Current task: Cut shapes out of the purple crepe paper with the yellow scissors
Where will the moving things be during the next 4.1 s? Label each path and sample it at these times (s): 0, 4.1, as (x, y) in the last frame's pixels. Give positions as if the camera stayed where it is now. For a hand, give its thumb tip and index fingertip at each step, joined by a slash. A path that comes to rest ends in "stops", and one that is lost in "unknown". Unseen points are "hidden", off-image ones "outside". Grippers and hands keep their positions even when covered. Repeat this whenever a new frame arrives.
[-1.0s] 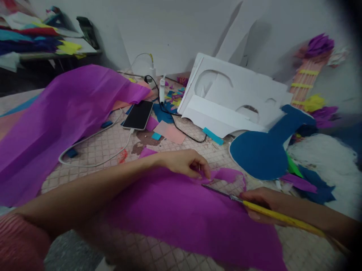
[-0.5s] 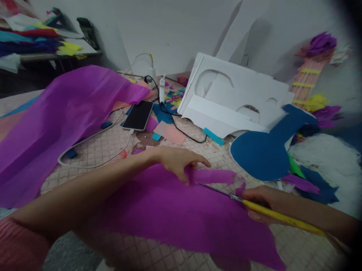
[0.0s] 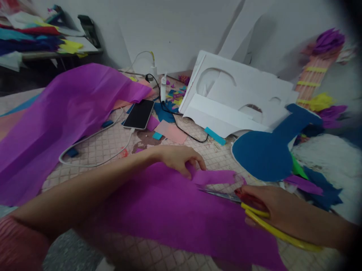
left hand: (188, 179)/(205, 172) (190, 171)/(199, 165)
right hand: (242, 214)/(241, 206) (251, 216)/(242, 203)

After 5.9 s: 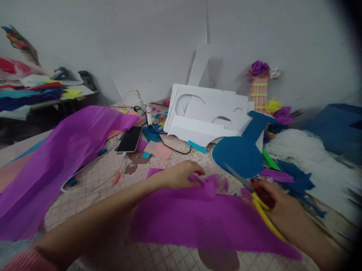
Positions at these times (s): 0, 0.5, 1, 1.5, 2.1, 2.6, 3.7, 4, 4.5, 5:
yellow-handled scissors: hidden (249, 209) (246, 212) (245, 216) (241, 214) (240, 212) (241, 214) (242, 214) (239, 212) (238, 211)
smaller purple crepe paper sheet with cut edge: (201, 217) (187, 210) (184, 212) (183, 211) (181, 211) (181, 211) (181, 212) (181, 212) (178, 213) (176, 213)
left hand: (199, 185)/(205, 178) (203, 178)/(199, 177) (189, 181)/(194, 179) (195, 177)/(195, 177) (185, 187)/(185, 179) (190, 190)/(193, 180) (185, 187)/(198, 192) (189, 188)/(198, 184) (186, 195)/(201, 182) (188, 192)/(205, 172)

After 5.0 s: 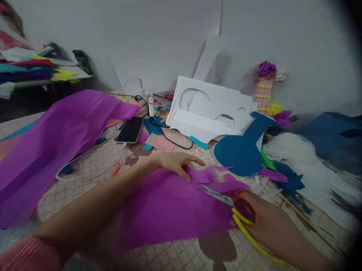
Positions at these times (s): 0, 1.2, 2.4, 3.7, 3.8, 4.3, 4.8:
yellow-handled scissors: (236, 206) (228, 209) (227, 211) (227, 215) stops
left hand: (193, 186)/(208, 168) (197, 180)/(205, 177) (192, 189)/(205, 186) stops
right hand: (236, 212)/(233, 201) (223, 216)/(228, 202) (224, 218)/(228, 205) (223, 224)/(226, 209) (223, 224)/(226, 210) (221, 224)/(225, 210) (222, 226)/(224, 215)

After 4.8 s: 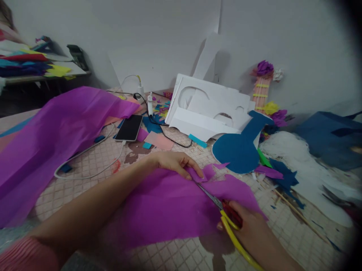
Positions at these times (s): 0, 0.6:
left hand: (193, 183)/(204, 180) (190, 178)/(204, 167)
right hand: (220, 221)/(222, 210) (223, 221)/(225, 218)

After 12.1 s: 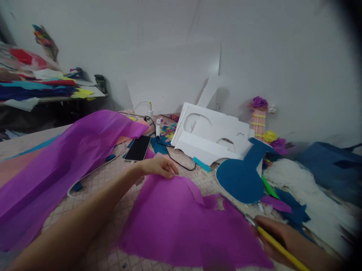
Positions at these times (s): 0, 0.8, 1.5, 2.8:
yellow-handled scissors: hidden (250, 199) (243, 204) (224, 195)
smaller purple crepe paper sheet with cut edge: (186, 226) (198, 207) (188, 230) (180, 230)
left hand: (175, 180)/(179, 175) (231, 261)/(238, 249) (187, 266)/outside (187, 167)/(187, 162)

